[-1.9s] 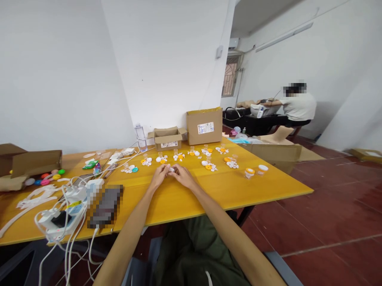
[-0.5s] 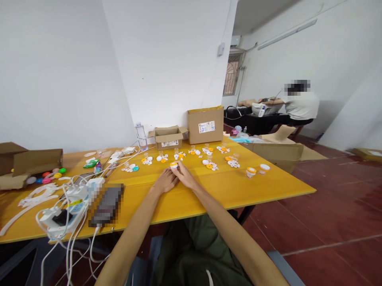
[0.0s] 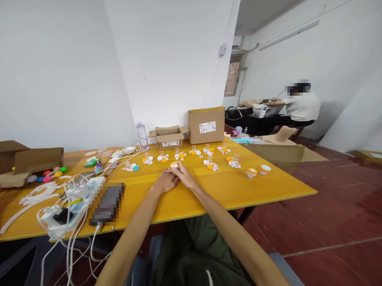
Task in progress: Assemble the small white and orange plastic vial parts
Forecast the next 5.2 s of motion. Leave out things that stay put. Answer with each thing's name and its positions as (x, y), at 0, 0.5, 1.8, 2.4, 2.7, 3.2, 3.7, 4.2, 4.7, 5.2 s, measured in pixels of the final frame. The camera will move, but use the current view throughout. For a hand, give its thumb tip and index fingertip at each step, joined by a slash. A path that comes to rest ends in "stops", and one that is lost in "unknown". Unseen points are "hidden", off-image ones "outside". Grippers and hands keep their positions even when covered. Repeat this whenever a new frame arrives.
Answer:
left hand: (180, 178)/(182, 179) (179, 178)/(181, 179) (172, 168)/(176, 168) (172, 164)/(174, 168) (173, 163)/(172, 170) (173, 162)/(171, 169) (171, 160)/(167, 170) (171, 160)/(167, 171) (171, 161)/(167, 171) (170, 163)/(170, 169)
right hand: (171, 167)/(171, 167) (170, 168)/(171, 167) (174, 164)/(178, 161) (169, 173)/(171, 169) (170, 173)/(171, 169) (169, 174)/(170, 168) (170, 171)/(170, 167) (170, 170)/(171, 170) stops

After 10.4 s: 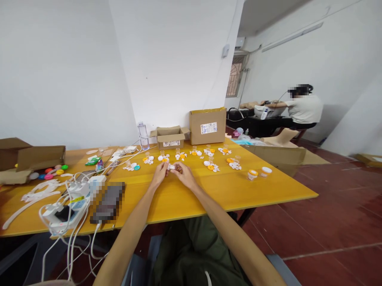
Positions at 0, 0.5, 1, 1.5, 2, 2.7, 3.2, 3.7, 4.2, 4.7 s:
small clear vial with orange and white lid: (172, 168) (171, 168) (170, 168) (171, 167) (173, 167) (171, 166) (172, 167) (174, 171) (174, 171) (196, 177)
left hand: (170, 160)/(168, 170) (170, 160)/(168, 170) (171, 161)/(168, 170) (171, 164)/(171, 165) (172, 165)/(173, 161) (170, 164)/(172, 161) (173, 166)/(173, 162) (178, 175)/(173, 170) (181, 176)/(176, 171) (182, 175)/(179, 176)
right hand: (170, 171)/(171, 169) (171, 172)/(170, 167) (171, 168)/(173, 174) (172, 165)/(173, 176) (173, 164)/(172, 176) (174, 164)/(172, 173) (170, 171)/(170, 175) (176, 177)/(171, 167) (177, 177)/(172, 170) (196, 180)/(194, 175)

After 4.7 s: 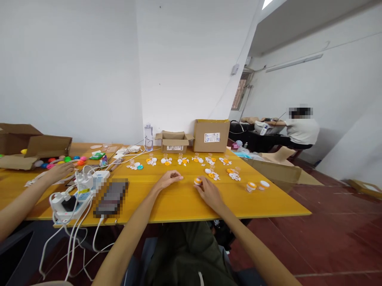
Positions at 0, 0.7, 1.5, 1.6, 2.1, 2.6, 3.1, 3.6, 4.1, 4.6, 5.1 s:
small clear vial with orange and white lid: (198, 182) (244, 196) (255, 193) (257, 193) (264, 191) stops
bunch of small white and orange plastic parts: (213, 174) (213, 174) (213, 174) (213, 174) (213, 174) (207, 171) (188, 174) (169, 174) (174, 178) stops
left hand: (184, 178)/(181, 180) (183, 178)/(179, 180) (180, 180)/(178, 183) (180, 180)/(178, 183) (179, 179)/(179, 183) (179, 176)/(179, 178) (166, 164)/(168, 166) (167, 162)/(167, 166) (173, 173)/(171, 169) (172, 177)/(172, 169) (171, 177)/(172, 168)
right hand: (197, 185)/(195, 181) (240, 197)/(243, 190) unknown

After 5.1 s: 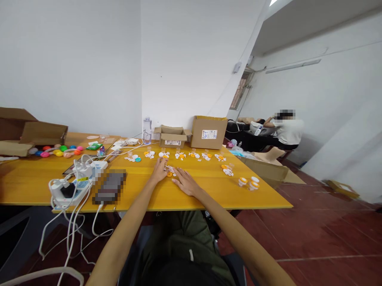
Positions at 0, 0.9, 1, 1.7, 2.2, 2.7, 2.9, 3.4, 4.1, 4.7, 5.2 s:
orange plastic cap: (169, 174) (169, 174) (169, 174) (169, 174) (169, 174) (167, 173) (167, 171) (172, 167) (168, 161) (173, 167) (175, 171)
left hand: (167, 170)/(169, 162) (167, 171)/(173, 169) (167, 171)/(173, 168) (160, 167)/(160, 164) (161, 171)/(163, 167) (166, 175)/(167, 172) (167, 174)/(167, 172) (171, 170)/(172, 166) (166, 164)/(167, 161) (172, 170)/(174, 167) (175, 174)/(177, 172)
right hand: (170, 181)/(171, 170) (170, 179)/(171, 170) (170, 180)/(171, 170) (174, 177)/(174, 170) (176, 178)/(173, 172) (179, 177)/(174, 171) (182, 175)/(175, 170) (180, 172)/(173, 169) (178, 171)/(171, 167) (181, 171)/(174, 168) (183, 171)/(176, 169)

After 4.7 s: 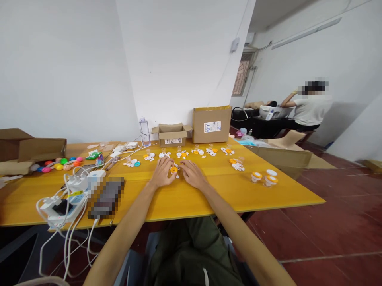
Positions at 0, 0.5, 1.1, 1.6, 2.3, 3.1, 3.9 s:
orange plastic cap: (173, 169) (176, 173) (177, 175) (177, 175) stops
left hand: (173, 172)/(175, 169) (177, 177)/(179, 173) (179, 178)/(180, 175) (179, 179)/(179, 176) (180, 179)/(179, 177) (166, 168)/(170, 168) (165, 169)/(169, 162)
right hand: (184, 171)/(176, 169) (186, 171)/(178, 170) (186, 170)/(179, 171) (179, 174)/(176, 177) (178, 174)/(177, 178) (177, 175)/(177, 178) (176, 171)/(174, 174)

